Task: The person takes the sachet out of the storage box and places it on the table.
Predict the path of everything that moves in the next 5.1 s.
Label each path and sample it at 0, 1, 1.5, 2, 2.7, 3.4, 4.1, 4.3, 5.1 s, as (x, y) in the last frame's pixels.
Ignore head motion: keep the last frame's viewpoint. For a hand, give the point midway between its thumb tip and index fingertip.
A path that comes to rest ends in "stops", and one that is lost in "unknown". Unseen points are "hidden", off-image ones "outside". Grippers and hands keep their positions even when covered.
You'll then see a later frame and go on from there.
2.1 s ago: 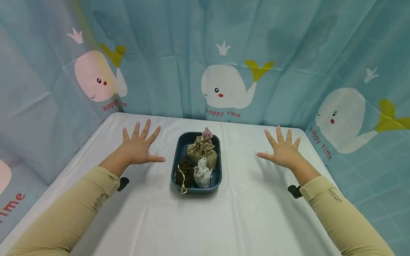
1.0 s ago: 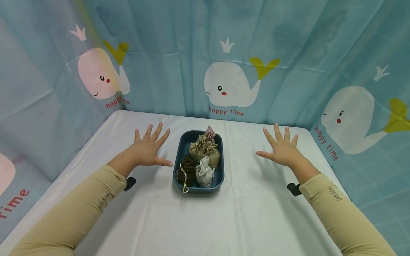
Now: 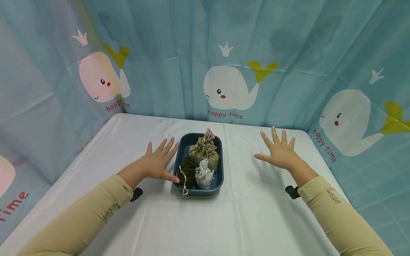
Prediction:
right hand: (256, 143) (254, 144) (251, 144) (248, 140) (234, 135) (214, 147) (202, 160) (201, 161) (198, 167)

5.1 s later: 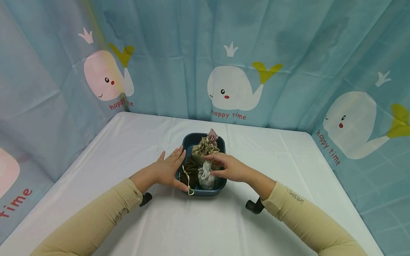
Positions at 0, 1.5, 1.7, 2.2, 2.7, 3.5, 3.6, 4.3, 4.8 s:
white drawstring sachet: (206, 176) (207, 178) (207, 177) (209, 173) (212, 166) (227, 152) (230, 150) (242, 146) (242, 148)
right hand: (202, 167) (206, 171) (207, 170) (209, 164) (213, 156) (230, 141) (233, 139) (244, 135) (244, 138)

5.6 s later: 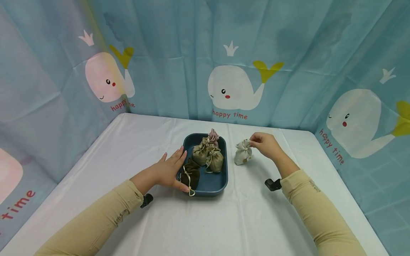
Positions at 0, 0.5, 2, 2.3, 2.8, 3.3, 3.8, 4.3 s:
right hand: (246, 143) (247, 144) (249, 134) (243, 134) (227, 139) (208, 148) (195, 160) (192, 168)

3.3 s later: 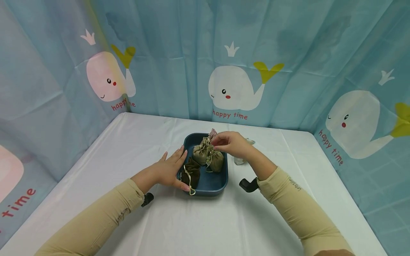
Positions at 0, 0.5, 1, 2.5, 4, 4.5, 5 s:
dark brown drawstring sachet: (191, 174) (191, 174) (191, 174) (193, 173) (213, 153) (226, 145) (237, 141)
right hand: (209, 147) (196, 159) (192, 167) (191, 164) (216, 142) (232, 132) (244, 128)

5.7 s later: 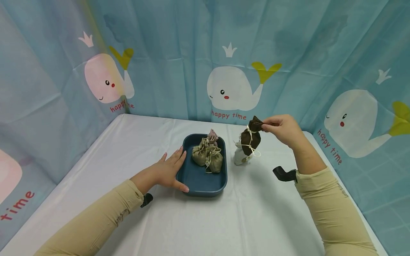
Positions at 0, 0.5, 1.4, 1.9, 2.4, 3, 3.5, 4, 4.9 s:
dark brown drawstring sachet: (250, 138) (262, 138) (263, 145) (258, 150) (258, 151) (258, 154) (258, 157) (258, 157) (258, 154)
right hand: (258, 127) (270, 127) (273, 135) (267, 140) (265, 142) (265, 144) (263, 148) (263, 150) (264, 141)

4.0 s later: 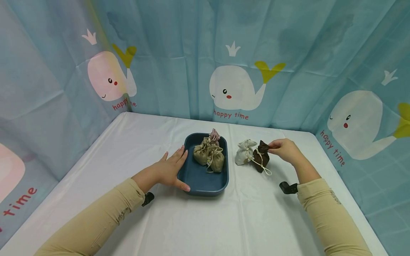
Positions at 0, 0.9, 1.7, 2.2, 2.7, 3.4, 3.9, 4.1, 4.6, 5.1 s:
right hand: (265, 151) (266, 142) (250, 138) (236, 140) (224, 150) (217, 153) (215, 152) stops

